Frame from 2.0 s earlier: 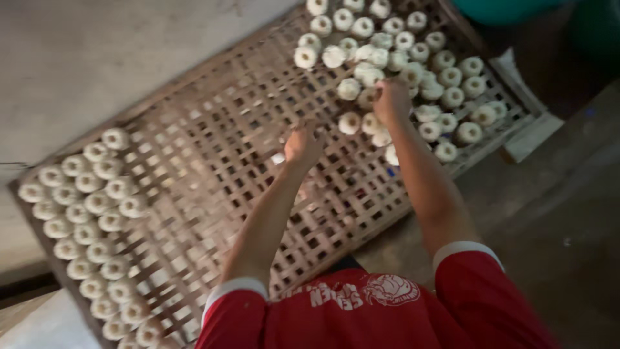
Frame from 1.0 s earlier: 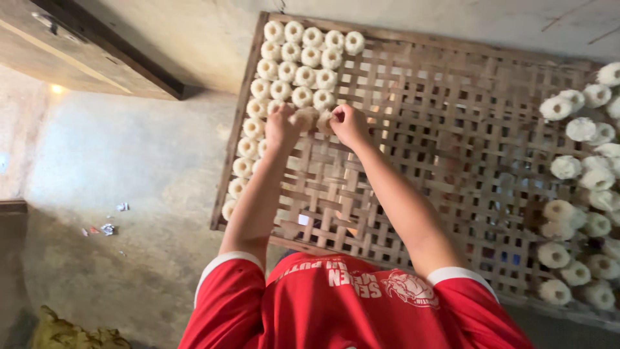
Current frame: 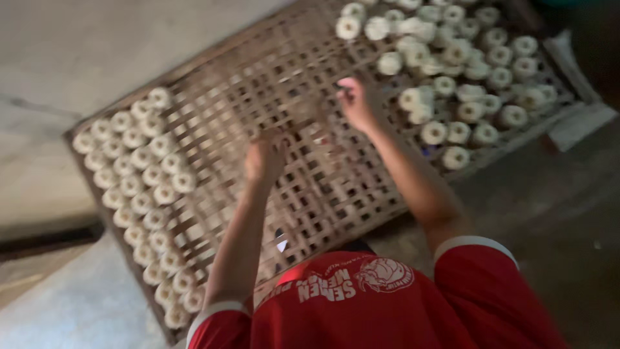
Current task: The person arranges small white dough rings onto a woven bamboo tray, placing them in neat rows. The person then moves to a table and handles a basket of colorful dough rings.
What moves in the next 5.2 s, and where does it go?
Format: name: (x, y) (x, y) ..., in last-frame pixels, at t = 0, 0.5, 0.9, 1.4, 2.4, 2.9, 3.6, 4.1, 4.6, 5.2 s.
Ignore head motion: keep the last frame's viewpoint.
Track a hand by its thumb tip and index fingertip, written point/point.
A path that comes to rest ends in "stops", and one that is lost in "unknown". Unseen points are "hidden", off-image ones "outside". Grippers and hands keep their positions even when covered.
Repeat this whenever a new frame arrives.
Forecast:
white dough ring: (411, 99) (402, 117) (272, 186) (190, 246) (202, 223) (201, 240) (201, 240) (201, 240) (201, 240) (217, 228)
white dough ring: (420, 112) (414, 131) (317, 165) (313, 176) (220, 211) (218, 227) (218, 227) (218, 227) (218, 227) (233, 216)
white dough ring: hidden hidden hidden hidden hidden hidden (401, 147) (221, 265) (225, 255) (233, 238)
white dough ring: hidden hidden hidden hidden hidden hidden (433, 115) (259, 225) (246, 237) (249, 225)
left hand: (281, 145)/(277, 133) (396, 122)/(396, 109) (275, 185)/(263, 184) (202, 238)/(190, 234) (204, 220)/(197, 213) (306, 165)/(303, 153) (407, 153)/(392, 130) (218, 267)/(213, 261) (219, 257)/(214, 254) (219, 218)/(212, 216)
right hand: (337, 89)/(339, 81) (407, 116)/(408, 112) (324, 176)/(324, 166) (317, 170)/(316, 159) (220, 201)/(221, 197) (405, 107)/(406, 102) (439, 116)/(452, 106) (260, 225)/(262, 217) (242, 236)/(245, 230) (236, 207)/(241, 200)

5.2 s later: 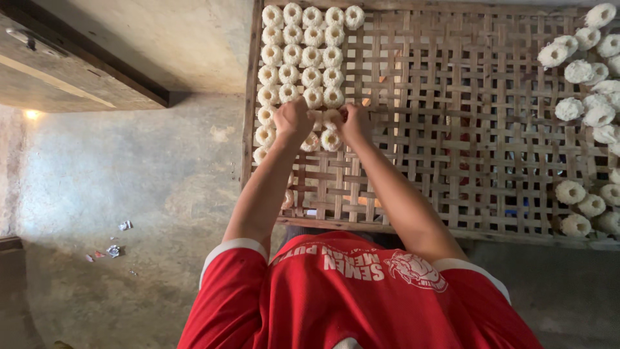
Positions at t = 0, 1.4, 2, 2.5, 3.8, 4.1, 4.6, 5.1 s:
white dough ring: (313, 119) (297, 186) stops
white dough ring: (332, 118) (294, 208) stops
white dough ring: (310, 142) (319, 147) (295, 156) (295, 156) (288, 187) (263, 231) stops
white dough ring: (330, 140) (342, 150) (319, 156) (319, 156) (313, 183) (329, 176) (294, 204) (294, 204)
white dough ring: (570, 192) (570, 192) (570, 192) (553, 228) (260, 259) stops
white dough ring: (592, 205) (592, 205) outside (609, 248) (316, 214) stops
white dough ring: (575, 226) (575, 226) (575, 226) (575, 226) (575, 226) (575, 226) (575, 226) (534, 298)
left hand: (310, 115)/(306, 110) (322, 149)/(316, 135) (536, 190)/(540, 180) (552, 232)/(547, 215) (288, 186)/(283, 178) (296, 171)/(297, 162) (493, 249)/(503, 237) (537, 306)/(542, 279)
right hand: (331, 115)/(338, 113) (342, 145)/(346, 140) outside (587, 233)/(601, 238) (318, 181)/(322, 180) (341, 176)/(345, 168) (610, 260)/(616, 260) (585, 292)/(612, 294)

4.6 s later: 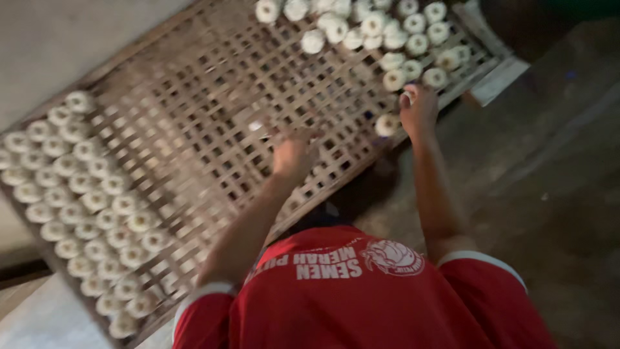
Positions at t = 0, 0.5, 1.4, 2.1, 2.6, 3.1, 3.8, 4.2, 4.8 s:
white dough ring: (387, 124) (374, 166) (123, 335) outside stops
white dough ring: (408, 97) (410, 137) outside outside stops
white dough ring: hidden hidden hidden (411, 137) (411, 137) (350, 202) outside outside outside
white dough ring: hidden hidden hidden (453, 140) (453, 140) (376, 190) outside outside outside
left hand: (314, 150)/(316, 136) (373, 165)/(364, 143) (147, 307)/(140, 305) (210, 241)/(200, 228) (390, 154)/(382, 140) (347, 189)/(338, 180) outside outside outside
right hand: (403, 93)/(408, 90) (408, 127)/(423, 115) (180, 277)/(183, 273) (286, 173)/(286, 167) (442, 141)/(450, 145) (377, 173)/(379, 164) (203, 327)/(203, 321) (195, 339)/(194, 331) outside/(180, 343)

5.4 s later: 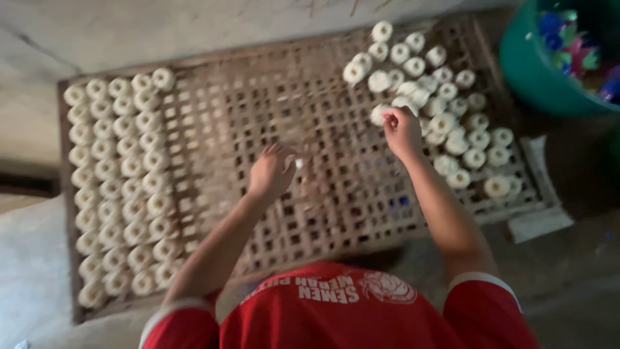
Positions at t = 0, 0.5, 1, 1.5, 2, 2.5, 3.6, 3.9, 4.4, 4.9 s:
white dough ring: (354, 73) (337, 83) (175, 112) (168, 112) (163, 108) (206, 158) stops
white dough ring: (362, 62) (348, 77) (261, 98) (210, 107) (200, 99) (202, 97) (191, 129) stops
white dough ring: (163, 80) (163, 80) (163, 80) (169, 102) (176, 125) (184, 125) (212, 177) stops
white dough ring: hidden hidden (333, 77) (333, 77) (333, 77) (333, 77) (399, 81) (263, 133) (173, 196) (197, 195)
white dough ring: hidden hidden (357, 77) (357, 77) (357, 77) (357, 77) (420, 74) (294, 109) (210, 150) (235, 157)
left hand: (292, 163)/(294, 154) (335, 92)/(325, 84) (181, 112)/(171, 109) (178, 108)/(170, 104) (184, 126)/(175, 119) (189, 124)/(181, 103) (395, 74)/(388, 68) (280, 127)/(260, 114) (193, 180)/(185, 178) (191, 159)/(186, 154)
right hand: (380, 112)/(380, 112) (344, 71)/(343, 65) (261, 94)/(264, 83) (214, 103)/(217, 95) (195, 114)/(199, 112) (205, 89)/(206, 87) (415, 73)/(423, 63) (302, 105)/(302, 92) (216, 142)/(218, 136) (255, 117)/(261, 110)

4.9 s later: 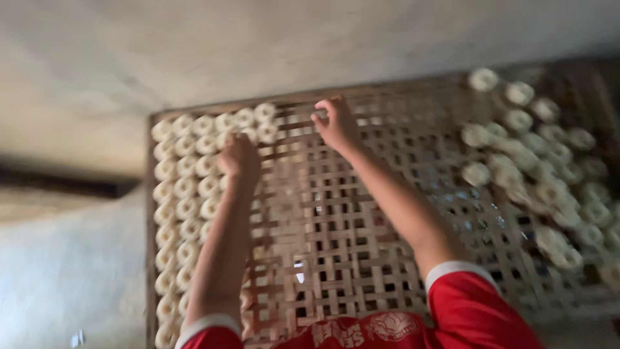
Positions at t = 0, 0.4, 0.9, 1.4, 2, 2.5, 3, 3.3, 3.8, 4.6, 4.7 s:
white dough ring: (280, 197) (306, 216) stops
white dough ring: (483, 80) (483, 80) (474, 88) (317, 167) (291, 173) (291, 173) (295, 170) (324, 207) stops
white dough ring: (519, 93) (519, 93) (519, 114) (397, 152) (322, 193) (273, 208) (310, 236) stops
white dough ring: hidden (495, 154) (495, 154) (495, 154) (495, 154) (495, 154) (495, 154) (495, 154) (495, 154) (356, 235) (318, 256)
white dough ring: hidden hidden hidden (514, 151) (514, 151) (514, 151) (514, 151) (514, 151) (526, 162) (401, 208) (353, 224)
left hand: (250, 148)/(246, 143) (403, 126)/(402, 121) (475, 91)/(468, 76) (317, 168)/(310, 159) (276, 173)/(277, 171) (262, 196)/(261, 193) (273, 178)/(269, 171) (280, 206)/(274, 196) (467, 167)/(462, 144) (368, 238)/(353, 229) (326, 256)/(316, 249)
right hand: (317, 114)/(323, 108) (521, 93)/(535, 91) (521, 115)/(529, 103) (401, 150)/(403, 139) (324, 191)/(324, 182) (275, 197)/(279, 196) (295, 160)/(299, 159) (391, 141)/(390, 132) (522, 171)/(520, 156) (404, 204)/(402, 191) (355, 215)/(355, 207)

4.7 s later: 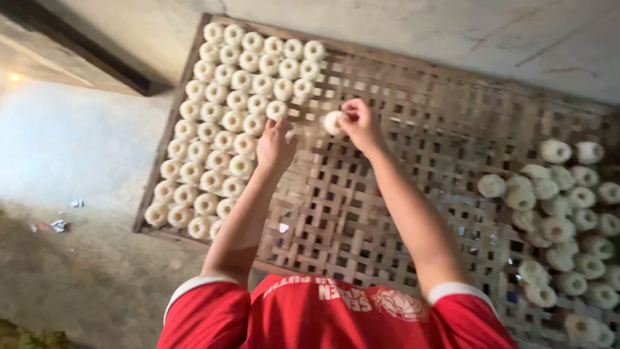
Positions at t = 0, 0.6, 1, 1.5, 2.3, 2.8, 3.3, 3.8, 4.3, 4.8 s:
white dough ring: (290, 134) (294, 130) (278, 127) (278, 127) (278, 127) (291, 144) (288, 138) stops
white dough ring: (334, 122) (314, 110) (310, 115) stops
white dough ring: (491, 185) (491, 185) (491, 185) (491, 185) (325, 179) (285, 171) (285, 171) (283, 159) (286, 158) (292, 158)
white dough ring: hidden hidden hidden (552, 207) (368, 167) (313, 144) (309, 143) (312, 144) (316, 140) (322, 139)
white dough ring: hidden hidden hidden hidden hidden (511, 201) (511, 201) (511, 201) (528, 199) (538, 232)
left hand: (297, 136)/(290, 126) (289, 124)/(287, 114) (283, 94)/(282, 87) (400, 169)/(411, 155) (323, 177)/(322, 164) (287, 143)/(283, 131) (285, 136)/(284, 130) (284, 156)/(279, 150) (333, 155)/(332, 139) (537, 184)/(537, 179)
right hand: (341, 117)/(344, 109) (319, 111)/(329, 107) (471, 142)/(470, 132) (506, 220)/(517, 206) (371, 166)/(379, 154) (319, 139)/(323, 137) (311, 140)/(319, 136) (337, 159)/(340, 154) (541, 182)/(549, 181) (532, 231)/(548, 228)

